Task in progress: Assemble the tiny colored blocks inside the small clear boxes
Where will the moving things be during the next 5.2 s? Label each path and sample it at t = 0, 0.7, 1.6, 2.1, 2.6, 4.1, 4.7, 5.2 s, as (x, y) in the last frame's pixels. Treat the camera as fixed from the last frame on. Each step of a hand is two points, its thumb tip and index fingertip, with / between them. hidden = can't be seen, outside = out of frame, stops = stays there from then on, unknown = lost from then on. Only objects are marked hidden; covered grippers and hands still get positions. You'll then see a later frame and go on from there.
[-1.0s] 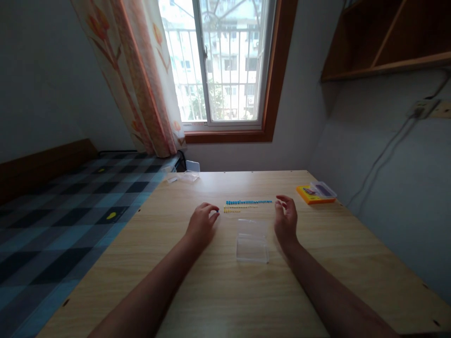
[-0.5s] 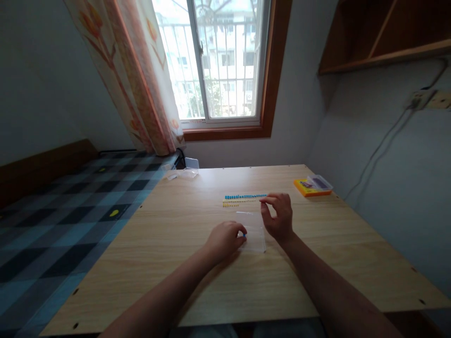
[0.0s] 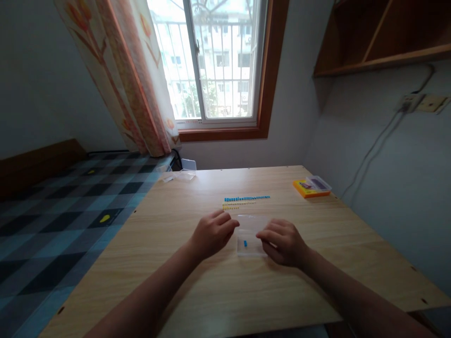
clear hinged plastic box: (252, 238) (249, 243) (245, 241) (245, 242) (243, 244) (244, 238) stops
tiny blue block: (245, 243) (245, 243) (234, 245) stops
tiny blue block: (225, 200) (225, 200) (225, 200) (225, 200) (225, 200) (225, 200) (224, 198) (235, 203)
left hand: (235, 227)/(237, 230) (245, 263)/(249, 228) (242, 271)/(245, 236) (242, 273)/(246, 235) (241, 273)/(244, 237) (239, 267)/(240, 240) stops
right hand: (265, 240)/(259, 242) (263, 258)/(255, 262) (241, 250)/(245, 256) (240, 248)/(246, 256) (241, 249)/(246, 255) (227, 196)/(226, 197) (226, 199)/(225, 197) (238, 204)/(236, 203)

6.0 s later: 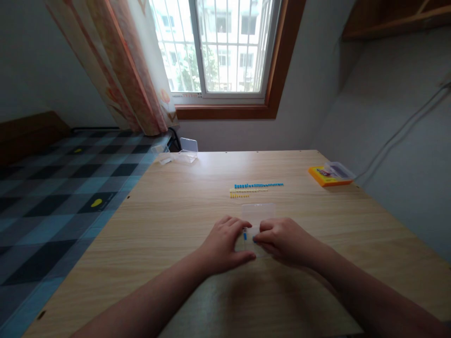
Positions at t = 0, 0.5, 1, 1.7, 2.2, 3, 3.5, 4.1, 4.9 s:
right hand: (260, 243)/(264, 249) (257, 239)/(258, 243) (257, 240)/(260, 244) (256, 239)/(258, 243) (256, 239)/(259, 243) (256, 240)/(258, 243) (256, 239)/(258, 243) (246, 178)/(243, 178) (234, 184)/(234, 183)

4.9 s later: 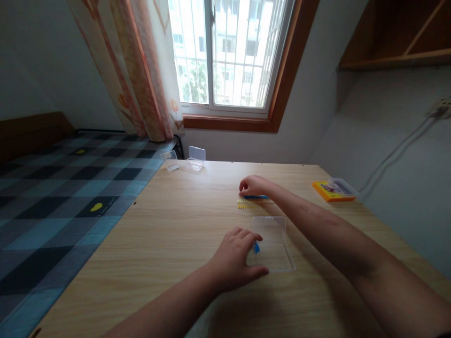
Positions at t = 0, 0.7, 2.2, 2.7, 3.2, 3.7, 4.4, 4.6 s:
tiny blue block: (243, 195) (275, 254) (261, 246) stops
right hand: (241, 194)/(241, 193) (281, 258)/(277, 258) (268, 252)/(273, 257) (267, 252)/(272, 257) (268, 251)/(270, 255) (255, 190)/(252, 190) (245, 193)/(243, 193) (246, 195)/(244, 196)

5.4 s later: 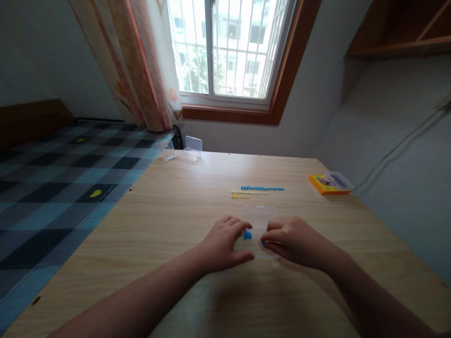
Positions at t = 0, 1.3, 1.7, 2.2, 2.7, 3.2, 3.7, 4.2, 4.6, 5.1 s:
tiny blue block: (264, 243) (252, 235) stops
tiny blue block: (242, 188) (242, 188) (242, 188) (242, 188) (242, 188) (242, 188) (240, 186) (262, 191) (264, 242) (259, 238)
right hand: (268, 244)/(267, 249) (260, 239)/(259, 244) (261, 240)/(262, 247) (260, 240)/(262, 246) (267, 211)/(261, 212) (244, 184)/(241, 185) (241, 184)/(241, 184) (261, 194)/(260, 193) (266, 242)/(266, 248) (266, 240)/(265, 247)

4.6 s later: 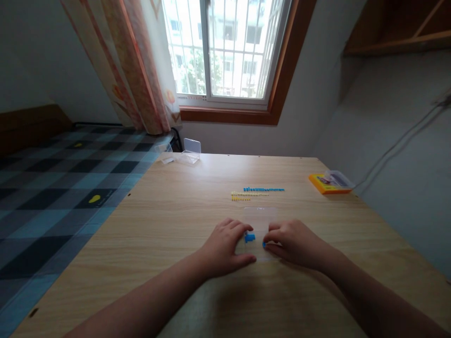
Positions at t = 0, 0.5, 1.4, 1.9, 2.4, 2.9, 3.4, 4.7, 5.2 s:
tiny blue block: (265, 245) (261, 241) (257, 237) stops
tiny blue block: hidden hidden hidden hidden hidden (248, 189) (248, 189) (252, 176) (258, 247)
right hand: (268, 245)/(268, 251) (267, 243)/(267, 250) (265, 241)/(264, 247) (265, 243)/(266, 249) (264, 241)/(267, 248) (266, 241)/(267, 247) (259, 182)/(256, 183) (256, 177)/(255, 178) (265, 245)/(262, 251)

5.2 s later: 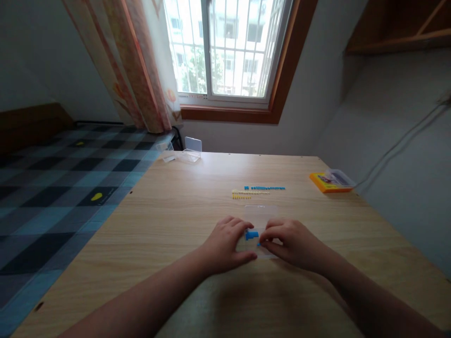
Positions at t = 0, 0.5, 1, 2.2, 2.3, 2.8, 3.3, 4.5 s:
tiny blue block: (259, 244) (256, 240) (254, 240) stops
right hand: (265, 243)/(263, 248) (261, 241)/(259, 244) (260, 245)/(262, 250) (259, 246)/(263, 252) (259, 246)/(264, 252) (258, 245)/(264, 253) (276, 222)/(269, 223) (262, 186)/(259, 186)

